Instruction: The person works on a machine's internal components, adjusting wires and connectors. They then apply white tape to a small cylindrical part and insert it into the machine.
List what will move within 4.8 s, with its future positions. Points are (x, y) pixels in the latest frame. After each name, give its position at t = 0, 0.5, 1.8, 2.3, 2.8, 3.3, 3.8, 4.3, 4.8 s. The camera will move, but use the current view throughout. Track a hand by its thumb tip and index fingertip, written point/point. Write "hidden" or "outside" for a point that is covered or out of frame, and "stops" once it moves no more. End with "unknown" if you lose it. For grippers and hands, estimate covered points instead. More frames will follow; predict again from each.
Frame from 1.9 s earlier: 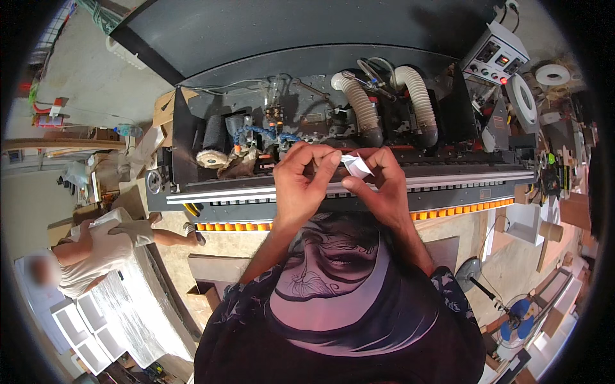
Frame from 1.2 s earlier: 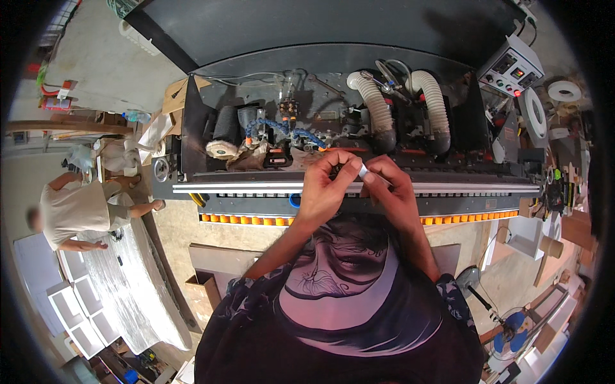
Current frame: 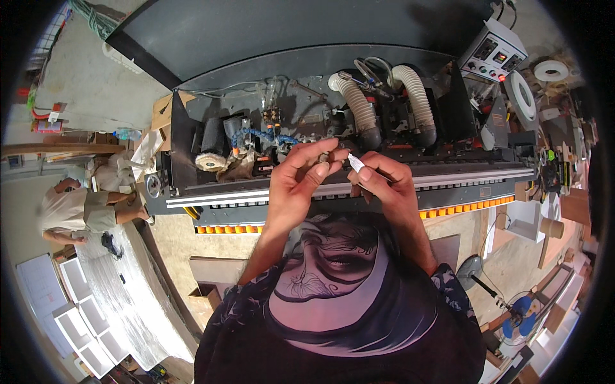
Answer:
small threaded metal fitting: (325, 157) (337, 160) (338, 160) (342, 160) (341, 162) (351, 166) (358, 162) (361, 161) (362, 155)
left hand: (329, 167)/(331, 141) (334, 169)/(329, 145) (331, 172)/(327, 162) (335, 174)/(333, 156) (337, 175)/(338, 155) (346, 174)/(344, 157) (354, 165)/(352, 150) stops

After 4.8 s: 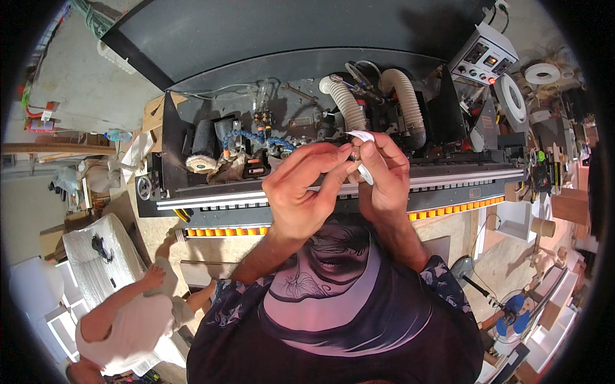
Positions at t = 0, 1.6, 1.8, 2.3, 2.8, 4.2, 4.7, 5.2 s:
left hand: (346, 167)/(342, 149) (350, 162)/(344, 146) (352, 163)/(345, 146) (349, 160)/(343, 136) (350, 157)/(342, 134) (352, 161)/(340, 139) stops

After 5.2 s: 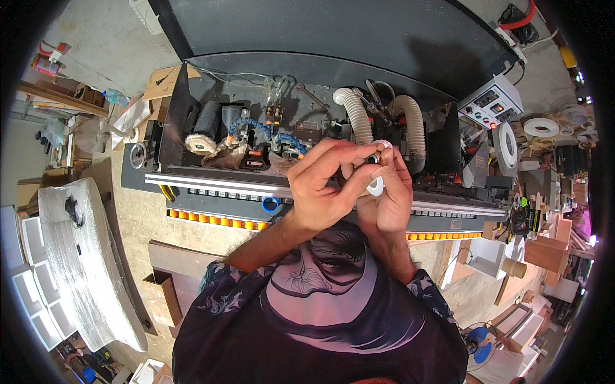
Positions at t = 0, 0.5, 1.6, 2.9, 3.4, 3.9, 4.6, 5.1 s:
small threaded metal fitting: (373, 158) (371, 160) hidden (338, 167) (336, 162) (343, 167) stops
left hand: (372, 168)/(369, 146) (370, 167)/(368, 146) (380, 166)/(376, 149) (333, 172)/(334, 159) (332, 171)/(334, 153) (338, 178)/(338, 161) (337, 181)/(343, 166) (338, 180)/(340, 160)
right hand: (393, 153)/(379, 145) (395, 155)/(380, 147) (391, 153)/(376, 146) (354, 179)/(352, 174) (353, 183)/(350, 177) (353, 184)/(351, 176) (356, 184)/(356, 176) (357, 182)/(356, 173)

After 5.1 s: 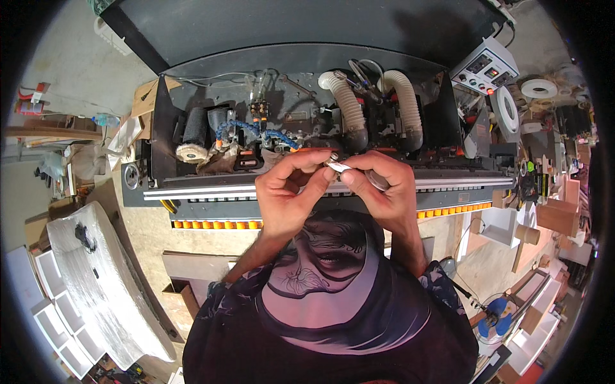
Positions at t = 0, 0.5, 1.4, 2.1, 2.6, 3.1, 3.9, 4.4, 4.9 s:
white thread seal tape spool: (373, 180) (375, 179) (377, 185) (382, 179) (382, 175) (404, 186) stops
small threaded metal fitting: (333, 157) (337, 160) (333, 161) (330, 163) (331, 162) (347, 154) (346, 153) (344, 156) (340, 159)
left hand: (328, 173)/(326, 153) (329, 175)/(327, 160) (332, 176)/(330, 156) (324, 173)/(323, 153) (327, 173)/(328, 155) (343, 165)/(345, 145) (340, 153)/(345, 143) (336, 149)/(343, 144) (338, 150)/(349, 147)
right hand: (347, 173)/(345, 164) (346, 170)/(346, 161) (350, 172)/(344, 159) (350, 170)/(353, 162) (351, 169)/(352, 160) (381, 181)/(381, 172) stops

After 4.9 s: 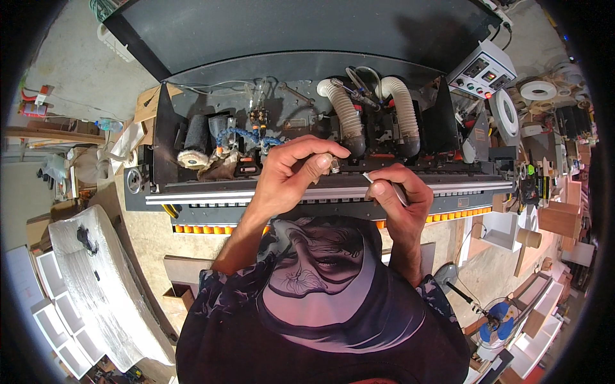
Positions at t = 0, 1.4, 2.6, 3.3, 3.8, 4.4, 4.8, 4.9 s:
white thread seal tape spool: (397, 191) (390, 182) (380, 182) (372, 199) (371, 205) (354, 198) (358, 180) (357, 174)
small threaded metal fitting: (333, 165) (349, 172) (340, 175) (346, 184) (346, 192) (305, 159) (298, 150) (299, 149)
left hand: (330, 157)/(342, 153) (341, 169)/(359, 159) (334, 176)/(342, 156) (348, 192)/(353, 169) (340, 196)/(342, 181) (307, 166)/(297, 149) (302, 159)/(287, 146) (303, 158)/(286, 144)
right hand: (372, 185)/(372, 177) (367, 179)/(361, 173) (352, 176)/(353, 167) (359, 179)/(350, 186) (360, 178)/(347, 188) (366, 159)/(343, 170) (382, 180)/(355, 166) (373, 174)/(351, 160)

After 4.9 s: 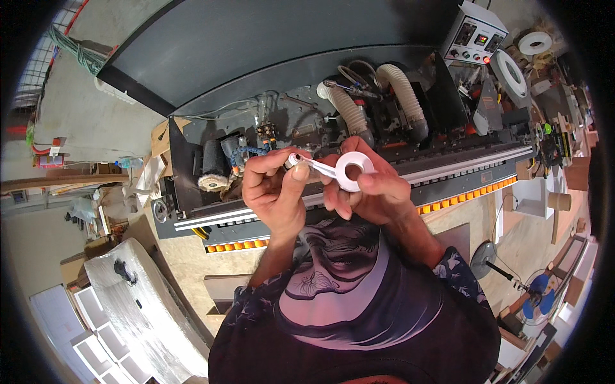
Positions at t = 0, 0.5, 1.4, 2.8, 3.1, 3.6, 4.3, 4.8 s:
white thread seal tape spool: (354, 172) (338, 171) (347, 197) (333, 137) (332, 119) (340, 156) (351, 179) (359, 191)
small threaded metal fitting: (294, 159) (286, 147) (283, 145) (357, 174) (351, 172) (310, 143) (310, 141) (320, 145)
left hand: (299, 167)/(281, 157) (292, 155)/(279, 145) (290, 154)/(272, 145) (354, 180)/(343, 174) (351, 176)/(341, 165) (310, 145)/(297, 141) (315, 154)/(300, 146) (318, 155)/(306, 149)
right hand: (369, 169)/(347, 160) (358, 163)/(345, 154) (336, 223)/(349, 197) (332, 171)/(337, 135) (337, 137)/(342, 114) (340, 164)/(343, 155) (349, 189)/(356, 180) (359, 203)/(369, 188)

